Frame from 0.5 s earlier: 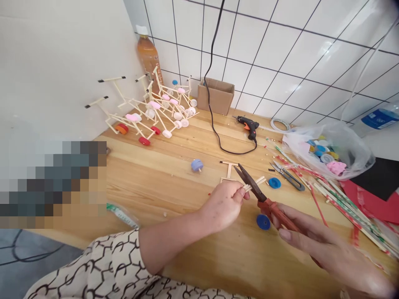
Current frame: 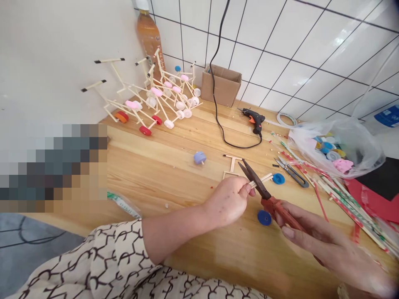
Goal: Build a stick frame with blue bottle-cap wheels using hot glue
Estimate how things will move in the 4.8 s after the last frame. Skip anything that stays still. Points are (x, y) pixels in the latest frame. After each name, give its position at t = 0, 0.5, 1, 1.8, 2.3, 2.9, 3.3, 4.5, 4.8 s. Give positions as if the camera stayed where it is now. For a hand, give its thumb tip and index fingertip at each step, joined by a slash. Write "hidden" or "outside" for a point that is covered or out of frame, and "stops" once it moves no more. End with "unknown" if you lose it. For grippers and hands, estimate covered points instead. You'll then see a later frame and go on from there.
red-handled shears: (268, 199) (269, 199) (272, 202) (275, 204) (273, 202) stops
left hand: (250, 185)/(254, 199) (251, 185)/(255, 198) (254, 187)/(258, 201) (257, 190)/(261, 205) (255, 189)/(258, 202) stops
right hand: (282, 228)/(266, 201) (277, 224)/(267, 206) (276, 226)/(261, 203) (284, 231)/(271, 220) (283, 231)/(265, 208) (282, 229)/(271, 221) (279, 228)/(267, 215) (285, 236)/(264, 204) (282, 236)/(263, 207)

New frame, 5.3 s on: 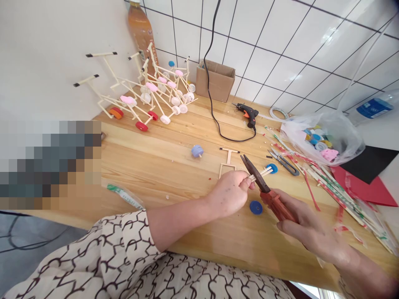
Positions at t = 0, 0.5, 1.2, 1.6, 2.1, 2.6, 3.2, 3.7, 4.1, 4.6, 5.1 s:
red-handled shears: (267, 194) (270, 192) (266, 193) (267, 195) (267, 187) (267, 184) (263, 183) (265, 182) (265, 182) (261, 179) (264, 178)
bunch of short wooden sticks: (256, 176) (257, 176) (254, 176) (256, 178) (256, 172) (258, 170) (256, 170) (256, 168) (256, 168) (253, 166) (253, 165)
left hand: (251, 180)/(253, 192) (250, 180)/(253, 192) (249, 180)/(252, 192) (250, 181)/(252, 193) (251, 175)/(254, 187) (253, 173)/(256, 185) (250, 173)/(252, 184) (249, 171)/(252, 182) (250, 172)/(251, 183) (247, 170)/(250, 181) (247, 168)/(250, 179)
right hand: (280, 222)/(261, 194) (282, 220)/(262, 192) (279, 221)/(261, 190) (266, 209)/(265, 210) (272, 206)/(266, 200) (274, 207)/(263, 194) (272, 205)/(264, 197) (272, 205)/(260, 191) (272, 204)/(264, 195) (267, 199)/(261, 192) (275, 204)/(259, 187)

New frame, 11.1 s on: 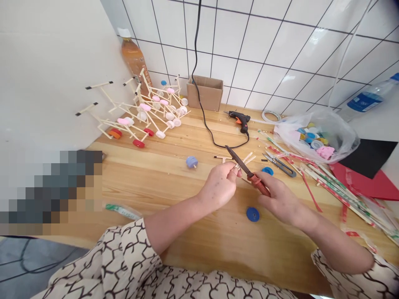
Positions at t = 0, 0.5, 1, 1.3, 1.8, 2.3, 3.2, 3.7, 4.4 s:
red-handled shears: (251, 176) (250, 180) (248, 179) (248, 179) (244, 178) (246, 179) (250, 178) (252, 177) (289, 175)
left hand: (236, 169)/(240, 179) (236, 170)/(238, 181) (233, 171)/(237, 180) (232, 171)/(236, 179) (234, 169)/(238, 180) (237, 169)/(240, 179) (240, 169)/(239, 184) (243, 167)/(244, 178) (246, 166)/(246, 170)
right hand: (261, 197)/(254, 189) (259, 200)/(254, 193) (259, 195)/(254, 191) (257, 196)/(254, 190) (263, 203)/(247, 191) (260, 204)/(249, 193) (258, 200)/(255, 195) (258, 192)/(255, 187) (281, 188)/(286, 188)

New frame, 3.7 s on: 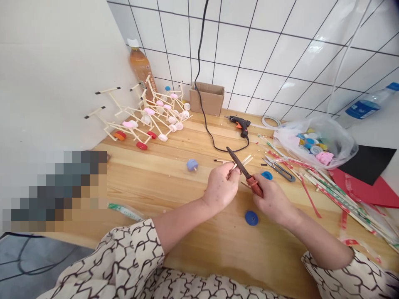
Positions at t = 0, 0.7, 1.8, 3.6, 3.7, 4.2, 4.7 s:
red-handled shears: (250, 179) (286, 179) (299, 201) stops
bunch of short wooden sticks: (238, 165) (235, 174) (239, 175) (238, 174) (237, 175) (240, 178) (240, 178)
small grey thread snips: (280, 169) (280, 169) (280, 169) (262, 179) (261, 179) (258, 185) (258, 185)
left hand: (242, 170)/(243, 181) (245, 169)/(245, 174) (247, 174)/(247, 181) (244, 174)/(245, 182) (245, 173)/(245, 183) (247, 179)/(247, 187) (247, 179)/(250, 187)
right hand: (257, 195)/(254, 191) (280, 192)/(285, 192) (293, 182)/(289, 176) (264, 186)/(255, 182) (264, 185)/(252, 183) (259, 191)/(253, 186) (259, 192)/(253, 187)

